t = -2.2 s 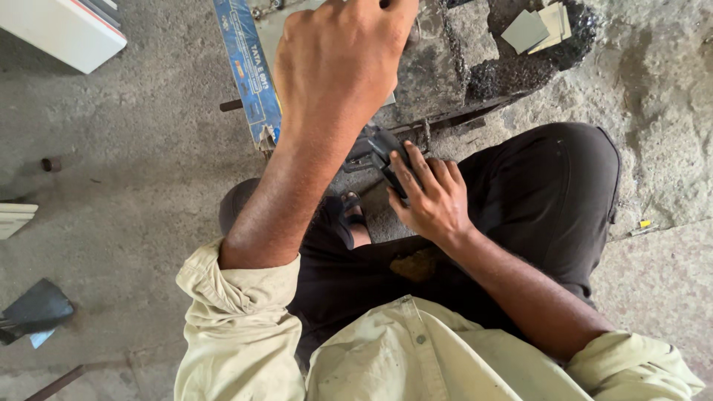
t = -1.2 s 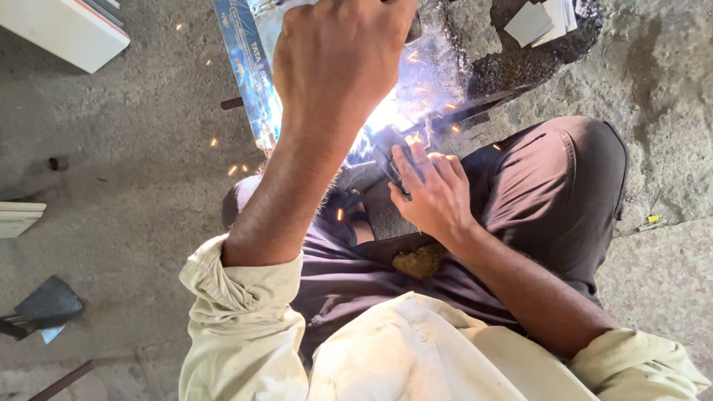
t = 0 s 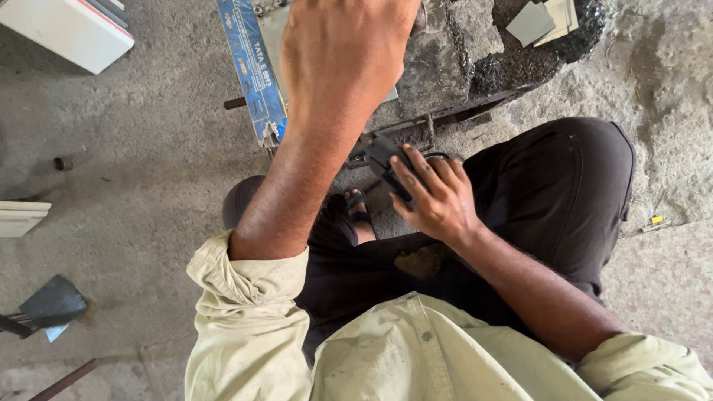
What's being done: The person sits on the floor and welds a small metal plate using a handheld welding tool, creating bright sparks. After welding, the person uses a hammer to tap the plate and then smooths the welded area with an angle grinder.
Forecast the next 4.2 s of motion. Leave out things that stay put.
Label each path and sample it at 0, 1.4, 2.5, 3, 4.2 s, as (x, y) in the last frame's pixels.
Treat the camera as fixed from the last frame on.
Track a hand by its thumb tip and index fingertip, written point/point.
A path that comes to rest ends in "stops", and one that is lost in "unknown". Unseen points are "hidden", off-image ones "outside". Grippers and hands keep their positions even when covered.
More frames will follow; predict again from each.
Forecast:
black welding electrode holder: (389, 163) (550, 300) stops
steel-handled hammer: hidden (293, 99) (412, 103) (425, 99) (409, 108)
welded metal plate with handwriting: (274, 45) (274, 45) (297, 40) (319, 39) (312, 38)
left hand: outside (254, 80)/(243, 84) (330, 104)/(323, 64) (264, 32)/(248, 21) (278, 63)/(260, 56)
right hand: (398, 193)/(396, 157) (690, 151)/outside (410, 113)/(419, 85) (418, 104)/(428, 77) (406, 113)/(413, 82)

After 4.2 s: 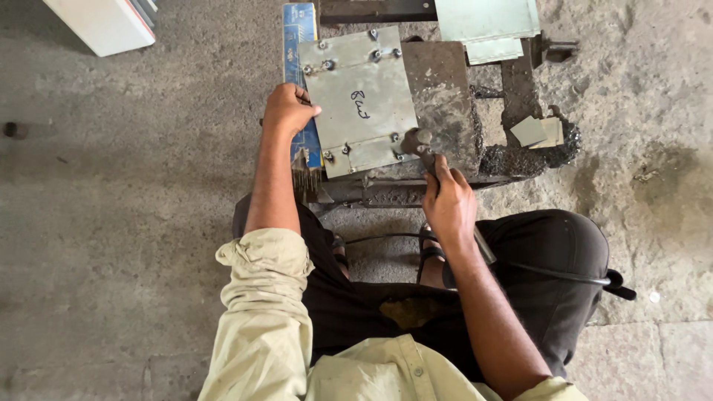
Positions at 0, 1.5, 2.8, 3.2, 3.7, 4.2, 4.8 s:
steel-handled hammer: (436, 173) (457, 155) (450, 174) (440, 183) (472, 194) (487, 116) (459, 125)
welded metal plate with handwriting: (359, 101) (366, 103) (363, 104) (364, 100) (371, 112) (384, 137) (374, 139)
left hand: (320, 112)/(305, 102) (336, 122)/(301, 96) (337, 122)/(305, 97) (335, 116)/(302, 93) (330, 107)/(318, 95) (350, 122)/(342, 107) (320, 80)/(308, 64)
right hand: (433, 175)/(442, 154) (455, 155)/(471, 130) (446, 177)/(461, 156) (440, 188)/(451, 165) (462, 196)/(471, 175) (477, 131)/(495, 104) (462, 134)/(471, 113)

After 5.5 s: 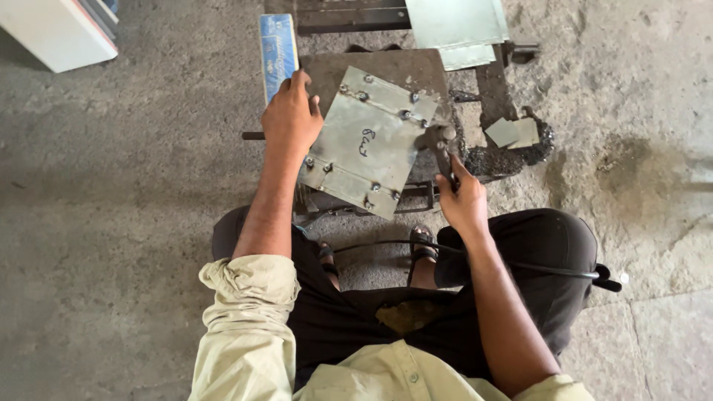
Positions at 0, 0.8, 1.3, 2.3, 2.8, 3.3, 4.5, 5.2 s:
steel-handled hammer: (447, 165) (456, 154) (489, 126) stops
yellow angle grinder: hidden hidden hidden (226, 248) (224, 286) (217, 270) (448, 226) (511, 182)
left hand: (316, 98)/(306, 82) (325, 103)/(314, 83) (319, 101)/(306, 82) (243, 284)/(211, 276) (244, 299)/(211, 290) (238, 276)/(231, 278) (447, 293)/(431, 242) (459, 264)/(455, 220)
right hand: (444, 176)/(456, 154) (462, 171)/(469, 146) (487, 138)/(492, 119) (355, 282)/(349, 272) (372, 297)/(368, 290) (346, 282)/(343, 270) (441, 271)/(415, 230) (483, 194)/(510, 172)

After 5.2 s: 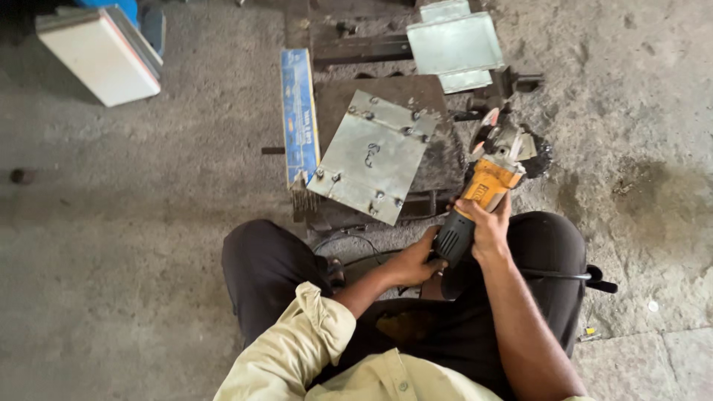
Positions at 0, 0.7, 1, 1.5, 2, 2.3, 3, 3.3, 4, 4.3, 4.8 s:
welded metal plate with handwriting: (373, 156) (359, 162) stops
yellow angle grinder: (485, 189) (452, 144) (434, 143) (432, 133) (428, 135) (428, 131) (426, 135) (422, 135) (435, 114) (426, 115) (420, 116)
left hand: (444, 264)/(439, 225) (380, 176)/(384, 167) (376, 173)/(380, 170) (377, 174)/(380, 171) (375, 172)/(378, 170) (375, 171)/(380, 169) (375, 172)/(379, 168) (374, 170)/(378, 168) (373, 173)/(382, 162) (372, 172)/(383, 151) (374, 171)/(383, 153)
right hand: (461, 200)/(483, 180) (434, 165)/(469, 131) (424, 163)/(450, 127) (425, 163)/(448, 129) (423, 162)/(443, 127) (421, 160)/(443, 124) (420, 161)/(441, 127) (419, 162)/(441, 125) (423, 140)/(448, 108) (416, 144)/(439, 110) (409, 144)/(431, 114)

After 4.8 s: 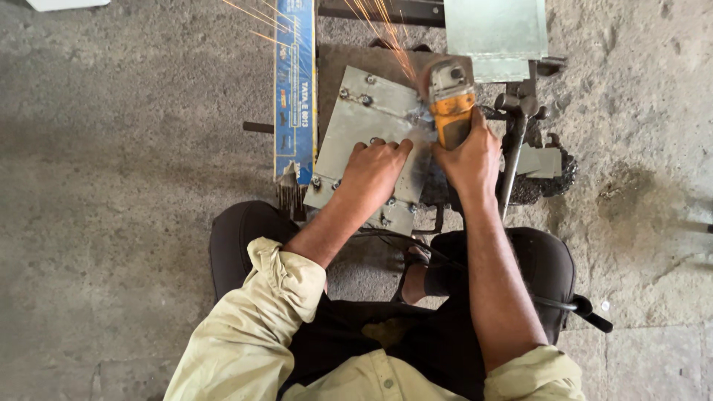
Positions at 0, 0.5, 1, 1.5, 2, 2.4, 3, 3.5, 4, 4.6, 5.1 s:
yellow angle grinder: (453, 115) (454, 112) (453, 122) (472, 137) (463, 133) (464, 133) (468, 119) (451, 112) (406, 105) (366, 110) (366, 109)
left hand: (385, 170)/(400, 151) (386, 171)/(401, 150) (385, 172)/(400, 151) (382, 169)/(397, 153) (382, 171)/(394, 161) (379, 170)/(393, 159) (385, 168)/(398, 159) (388, 173)/(397, 161) (371, 175)/(368, 161) (375, 169)/(376, 162) (378, 168)/(378, 162)
right hand: (433, 146)/(466, 115) (430, 140)/(467, 107) (433, 151)/(470, 116) (452, 168)/(484, 132) (446, 164)/(480, 130) (445, 163)/(479, 128) (447, 152)/(481, 116) (433, 144)/(464, 107) (400, 147)/(422, 95) (377, 144)/(382, 85) (378, 142)/(381, 83)

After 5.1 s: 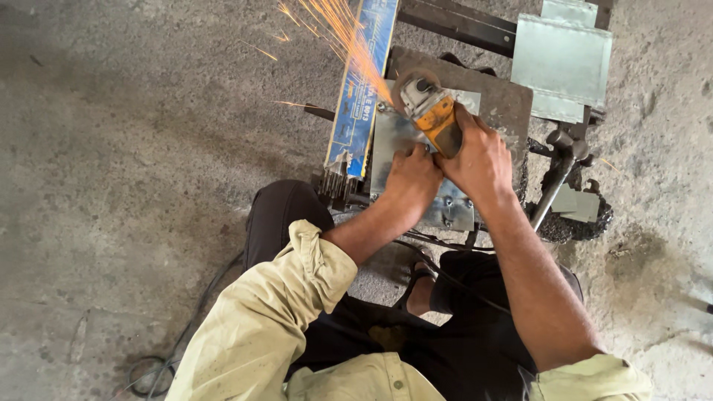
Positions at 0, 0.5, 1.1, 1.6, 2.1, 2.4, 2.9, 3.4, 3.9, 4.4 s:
yellow angle grinder: (438, 121) (440, 120) (440, 104) (432, 96) (436, 100) (438, 99) (427, 107) (424, 103) (426, 104) (437, 102)
left hand: (430, 181)/(429, 175) (431, 179)/(431, 174) (431, 177)/(429, 168) (427, 179)/(431, 172) (427, 179)/(429, 168) (427, 177)/(430, 161) stops
right hand: (440, 155)/(461, 101) (439, 152)/(459, 98) (436, 142)/(465, 83) (428, 134)/(460, 72) (431, 136)/(463, 81) (432, 137)/(465, 81) (426, 143)/(447, 83) (426, 142)/(444, 80) (426, 141)/(447, 82) (431, 140)/(457, 86)

